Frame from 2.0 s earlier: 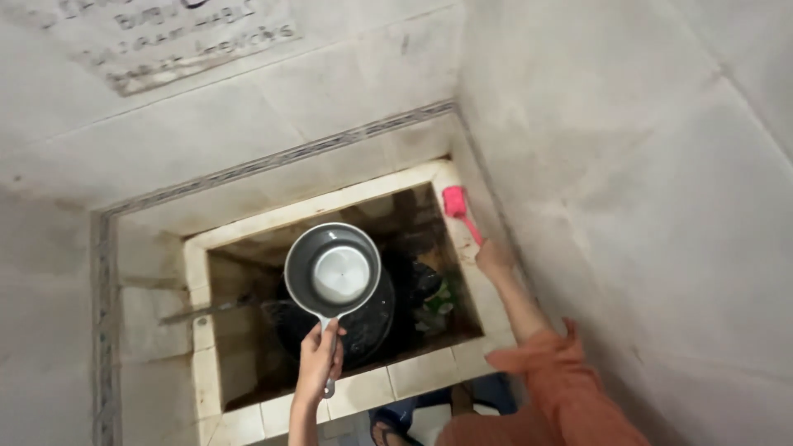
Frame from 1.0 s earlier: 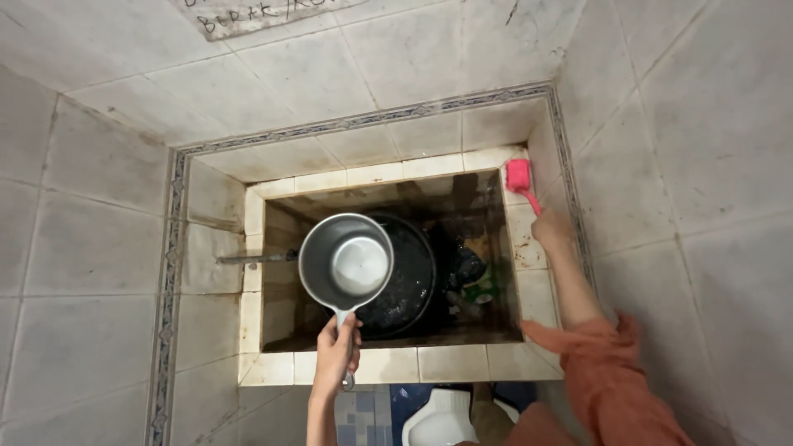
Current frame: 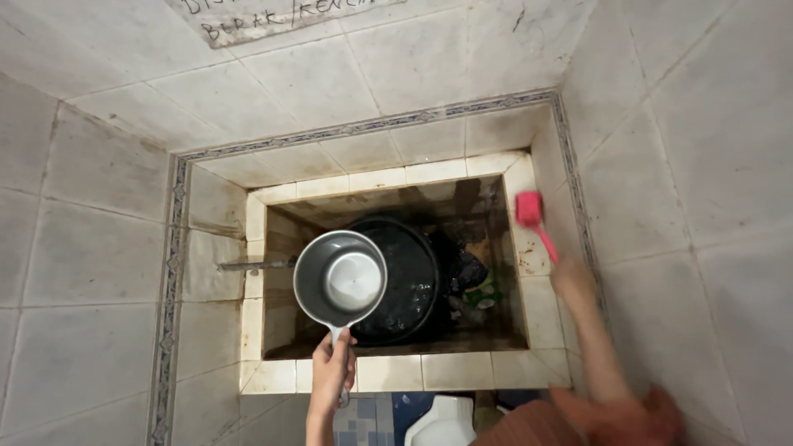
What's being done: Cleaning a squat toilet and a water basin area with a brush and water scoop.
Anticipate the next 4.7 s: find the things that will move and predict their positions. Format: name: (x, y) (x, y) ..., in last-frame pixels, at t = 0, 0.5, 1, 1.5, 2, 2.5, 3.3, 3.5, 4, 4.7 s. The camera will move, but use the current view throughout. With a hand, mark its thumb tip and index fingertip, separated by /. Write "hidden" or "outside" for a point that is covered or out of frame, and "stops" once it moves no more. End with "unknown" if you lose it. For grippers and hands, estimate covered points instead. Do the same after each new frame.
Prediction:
grey plastic water scoop: (341, 281) (333, 286) (334, 283) (359, 274) (372, 261) (403, 205) (407, 230) (396, 244) (378, 249) (337, 264)
pink long-handled scrub brush: (538, 225) (533, 193) (544, 259) (539, 221) (536, 246) (550, 253) (553, 253) (554, 268) (543, 229) (542, 216)
left hand: (343, 330)/(353, 344) (338, 334)/(349, 348) (338, 330)/(349, 345) (358, 325)/(368, 339) (377, 311)/(380, 323) (408, 256)/(403, 257) (404, 284)/(395, 282) (397, 297)/(391, 296) (383, 305)/(378, 303) (349, 321)/(343, 315)
right hand: (558, 268)/(561, 264) (551, 227)/(550, 226) (573, 317)/(575, 311) (560, 253)/(562, 255) (560, 290)/(558, 290) (570, 309)/(568, 312) (576, 298)/(574, 306) (580, 318)/(580, 318) (564, 273)/(565, 267) (563, 258)/(562, 253)

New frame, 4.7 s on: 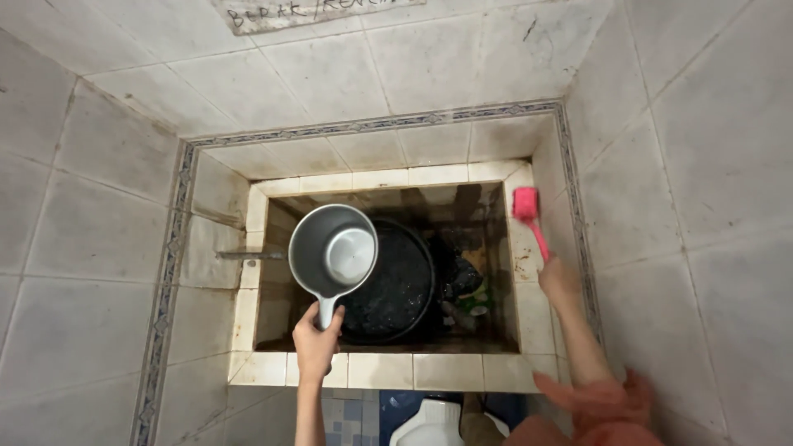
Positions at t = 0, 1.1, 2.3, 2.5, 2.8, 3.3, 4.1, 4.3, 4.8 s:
grey plastic water scoop: (333, 253) (357, 254) (359, 273) (363, 286) (365, 298) (358, 315) (356, 319) (360, 313) (368, 305)
pink long-handled scrub brush: (533, 223) (542, 285) (533, 228) (533, 259) (543, 342) (531, 293) (526, 271) (521, 263) (536, 300)
left hand: (341, 308)/(335, 303) (362, 308)/(357, 305) (363, 331)/(358, 328) (364, 340)/(360, 338) (363, 354)/(360, 352) (354, 375)/(350, 367) (356, 373)/(351, 370) (360, 366)/(356, 362) (367, 358)/(363, 352)
right hand: (550, 264)/(550, 259) (568, 340)/(568, 329) (551, 273)/(552, 288) (554, 304)/(553, 294) (570, 395)/(570, 396) (553, 331)/(554, 339) (545, 314)/(544, 316) (541, 307)/(541, 308) (554, 371)/(559, 353)

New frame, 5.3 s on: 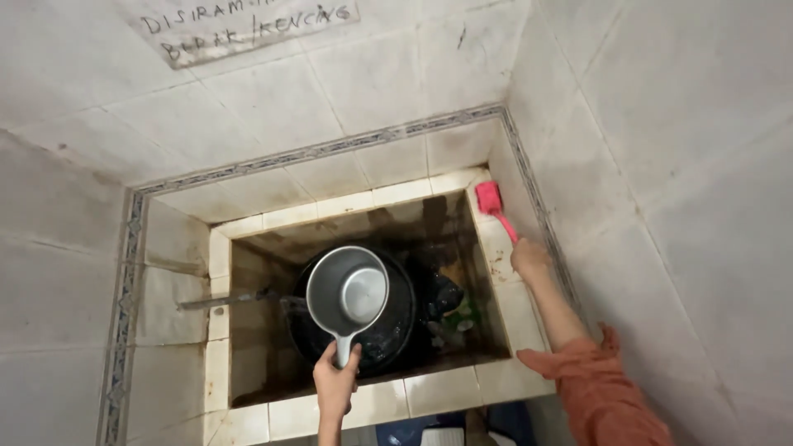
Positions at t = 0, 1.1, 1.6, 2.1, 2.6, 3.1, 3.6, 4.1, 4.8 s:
grey plastic water scoop: (347, 294) (325, 265) (347, 284) (346, 312) (328, 379) outside outside outside (370, 352)
pink long-handled scrub brush: (498, 213) (522, 260) (503, 233) (528, 316) (529, 328) (528, 354) (546, 407) (541, 384) (545, 322)
left hand: (358, 344)/(353, 341) (343, 314)/(341, 316) (357, 337)/(353, 334) (359, 370)/(354, 375) (330, 434)/(334, 444) outside outside outside (387, 415)/(382, 420)
right hand: (521, 250)/(522, 252) (555, 310)/(559, 323) (523, 270)/(525, 265) (557, 394)/(558, 371) (559, 397)/(560, 376) (560, 429)/(563, 428) outside (564, 442)/(567, 443) (576, 372)/(573, 363)

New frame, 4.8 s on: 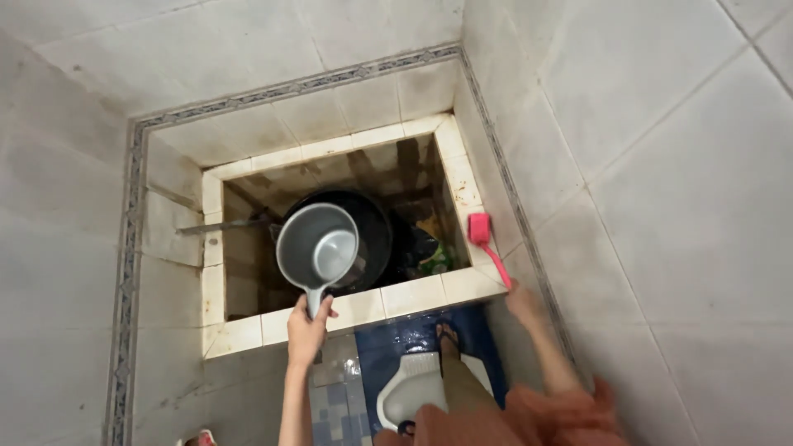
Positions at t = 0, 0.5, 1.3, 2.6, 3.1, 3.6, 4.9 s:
grey plastic water scoop: (317, 249) (320, 207) (325, 172) (330, 235) (331, 242) (353, 238) (389, 135)
pink long-handled scrub brush: (487, 249) (464, 212) (464, 205) (464, 203) hidden hidden (460, 217)
left hand: (330, 298)/(327, 305) (332, 253)/(330, 261) (328, 213)/(325, 218) (335, 247)/(328, 254) (339, 253)/(335, 254) (355, 253)/(354, 261) (386, 156)/(381, 169)
right hand: (510, 289)/(510, 283) (487, 249)/(487, 244) (478, 243)/(480, 249) (493, 258)/(498, 248) unknown

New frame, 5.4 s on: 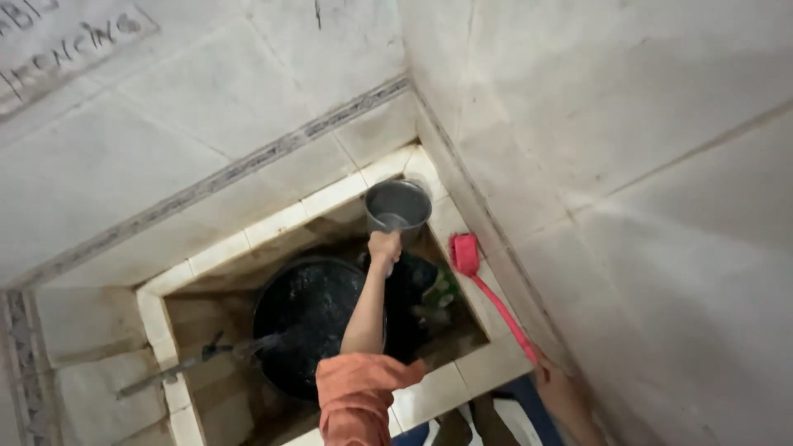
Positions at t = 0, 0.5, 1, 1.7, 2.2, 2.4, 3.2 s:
grey plastic water scoop: (396, 208) (401, 213) (407, 219) (400, 228) (321, 288) (292, 310) (303, 337)
pink long-handled scrub brush: (481, 284) (481, 291) (489, 297) (485, 299) (447, 219) (464, 253) (431, 196)
left hand: (397, 229)/(397, 246) (404, 229)/(404, 248) (412, 236)/(397, 240) (405, 256)/(400, 277) (346, 336)/(347, 347) (320, 357)/(324, 366) (328, 383)/(332, 387)
right hand: (535, 362)/(531, 340) (527, 362)/(525, 339) (529, 366)/(528, 345) (523, 370)/(523, 346) (482, 267)/(483, 263) (501, 298)/(502, 294) (473, 240)/(467, 225)

